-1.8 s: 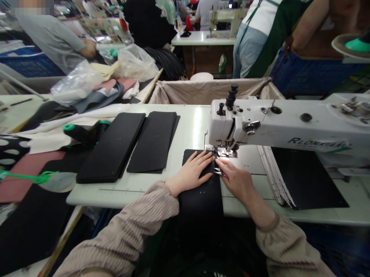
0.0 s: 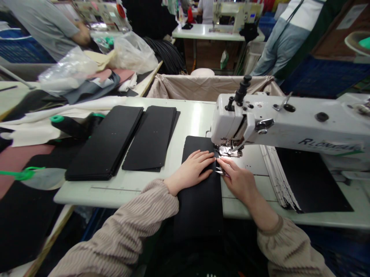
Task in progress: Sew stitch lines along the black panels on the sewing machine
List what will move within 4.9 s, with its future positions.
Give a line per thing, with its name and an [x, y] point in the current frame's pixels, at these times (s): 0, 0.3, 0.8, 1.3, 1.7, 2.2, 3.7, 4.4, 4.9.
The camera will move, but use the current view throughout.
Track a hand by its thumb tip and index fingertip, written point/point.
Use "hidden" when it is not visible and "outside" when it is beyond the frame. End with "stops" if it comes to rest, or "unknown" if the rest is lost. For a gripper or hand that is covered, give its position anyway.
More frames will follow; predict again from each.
black panel with beige backing: [199, 180] [200, 171] [201, 157] [202, 145] [202, 138] [203, 127] [203, 125] [185, 202] [205, 196]
small thread snips: [221, 172] [222, 171] [221, 171] [222, 172] [222, 171] [222, 171] [223, 168] [271, 206] [283, 229]
left hand: [212, 171]/[218, 160] [211, 170]/[218, 160] [211, 169]/[217, 160] [209, 168]/[217, 160] [209, 168]/[216, 159] [210, 163]/[215, 153] [211, 159]/[210, 143] [188, 232]/[204, 205] [256, 225]/[258, 215]
right hand: [225, 172]/[218, 159] [225, 172]/[218, 160] [225, 172]/[218, 160] [225, 172]/[219, 160] [225, 173]/[218, 160] [226, 173]/[218, 161] [226, 173]/[219, 161] [265, 203]/[255, 192] [280, 232]/[275, 225]

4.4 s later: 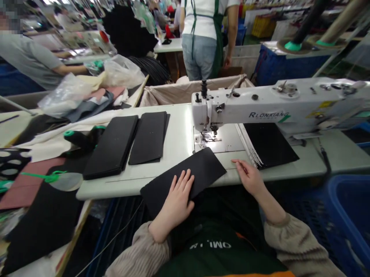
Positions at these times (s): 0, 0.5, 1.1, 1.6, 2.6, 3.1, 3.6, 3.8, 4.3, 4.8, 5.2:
black panel with beige backing: [183, 181] [196, 172] [196, 171] [196, 170] [177, 176] [116, 143] [112, 145] stops
black panel with beige backing: [268, 142] [268, 142] [268, 142] [268, 142] [268, 142] [268, 142] [268, 142] [268, 142] [268, 142] [269, 143] [262, 148]
small thread snips: [243, 167] [255, 182] [243, 181] [237, 181] [229, 156] [236, 170] [265, 164] [279, 161] [273, 168] [276, 164] [274, 185]
left hand: [187, 199]/[196, 177] [235, 184]/[237, 177] [237, 183]/[235, 185] [173, 190]/[181, 181] [113, 167]/[120, 164] [115, 159]/[120, 156] [146, 151]/[151, 150] [197, 142]/[204, 144] [215, 132]/[219, 135] [214, 132]/[219, 135] [213, 134]/[223, 139]
right hand: [238, 165]/[232, 161] [252, 184]/[251, 183] [244, 181]/[246, 186] [238, 181]/[232, 173] [221, 160]/[220, 156] [228, 168]/[226, 165] unknown

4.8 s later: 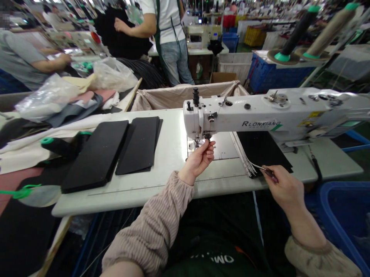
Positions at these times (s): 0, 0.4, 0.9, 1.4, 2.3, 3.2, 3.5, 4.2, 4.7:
black panel with beige backing: [263, 151] [256, 157] [182, 198] [188, 180] [188, 182] [186, 176] [185, 167] [185, 151] [184, 142]
small thread snips: [270, 174] [269, 199] [197, 165] [202, 161] stops
left hand: [208, 141]/[213, 143] [206, 143]/[217, 148] [188, 184]/[191, 170] [194, 168]/[195, 154] [195, 168]/[196, 153] [193, 163]/[197, 155] [193, 163]/[197, 156] [192, 163]/[196, 156] [190, 160]/[196, 154]
right hand: [265, 174]/[263, 168] [261, 195]/[253, 186] [196, 169]/[191, 163] [205, 161]/[199, 153] stops

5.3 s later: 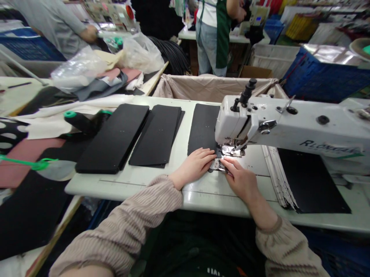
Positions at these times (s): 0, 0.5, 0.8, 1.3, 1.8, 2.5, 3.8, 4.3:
black panel with beige backing: [206, 131] [206, 126] [207, 125] [206, 125] [208, 126] [179, 191] [209, 194] [219, 191]
small thread snips: [224, 170] [224, 169] [225, 169] [227, 172] [226, 169] [264, 204] [271, 215] [274, 210]
left hand: [212, 163]/[217, 157] [213, 160]/[217, 153] [213, 159]/[217, 150] [215, 159]/[218, 149] [214, 158]/[218, 148] [184, 217]/[191, 195] [248, 220]/[256, 206] [262, 226]/[261, 224]
right hand: [228, 171]/[221, 159] [228, 172]/[222, 160] [228, 171]/[222, 160] [228, 171]/[222, 160] [228, 171]/[222, 160] [259, 204]/[252, 191] [264, 209]/[260, 216] [266, 208]/[269, 219]

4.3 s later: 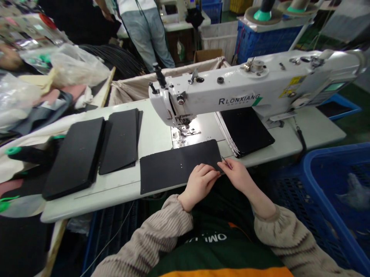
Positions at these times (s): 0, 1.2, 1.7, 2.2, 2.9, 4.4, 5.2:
black panel with beige backing: [181, 165] [179, 167] [171, 190] [54, 145] [73, 156] stops
black panel with beige backing: [246, 129] [246, 129] [246, 129] [246, 129] [247, 131] [175, 171] [174, 170]
small thread snips: [225, 162] [224, 169] [219, 158] [235, 156] [252, 154] [187, 147] [186, 148]
left hand: [218, 176]/[218, 176] [147, 192]/[151, 182] [96, 199]/[107, 183] outside [108, 170]/[113, 161] [180, 155]/[179, 139] [180, 153]/[179, 138]
right hand: [219, 163]/[225, 170] [219, 170]/[215, 166] [209, 163]/[211, 160] unknown

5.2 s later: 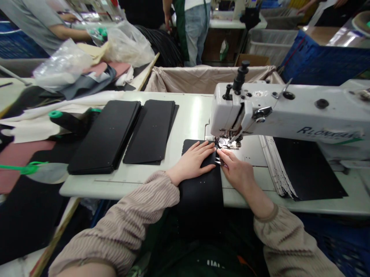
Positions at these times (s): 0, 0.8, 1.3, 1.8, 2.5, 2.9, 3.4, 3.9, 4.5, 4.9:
black panel with beige backing: [201, 182] [200, 172] [200, 157] [201, 143] [200, 127] [200, 120] [201, 118] [201, 119] [201, 119] [180, 169]
small thread snips: [221, 162] [221, 161] [221, 161] [221, 161] [220, 162] [222, 162] [222, 162] [223, 162] [224, 161] [241, 174]
left hand: [214, 167]/[218, 149] [212, 163]/[217, 153] [211, 163]/[217, 154] [210, 161]/[216, 154] [208, 158]/[215, 152] [209, 156]/[214, 147] [210, 154]/[214, 145] [211, 154]/[214, 143] [211, 151]/[213, 140] [200, 186]/[191, 166]
right hand: [223, 163]/[218, 150] [224, 162]/[219, 150] [224, 162]/[219, 151] [224, 162]/[218, 151] [225, 163]/[219, 151] [224, 162]/[220, 151] [224, 163]/[220, 151] [224, 163]/[220, 151] [224, 163]/[220, 152] [238, 174]/[232, 166]

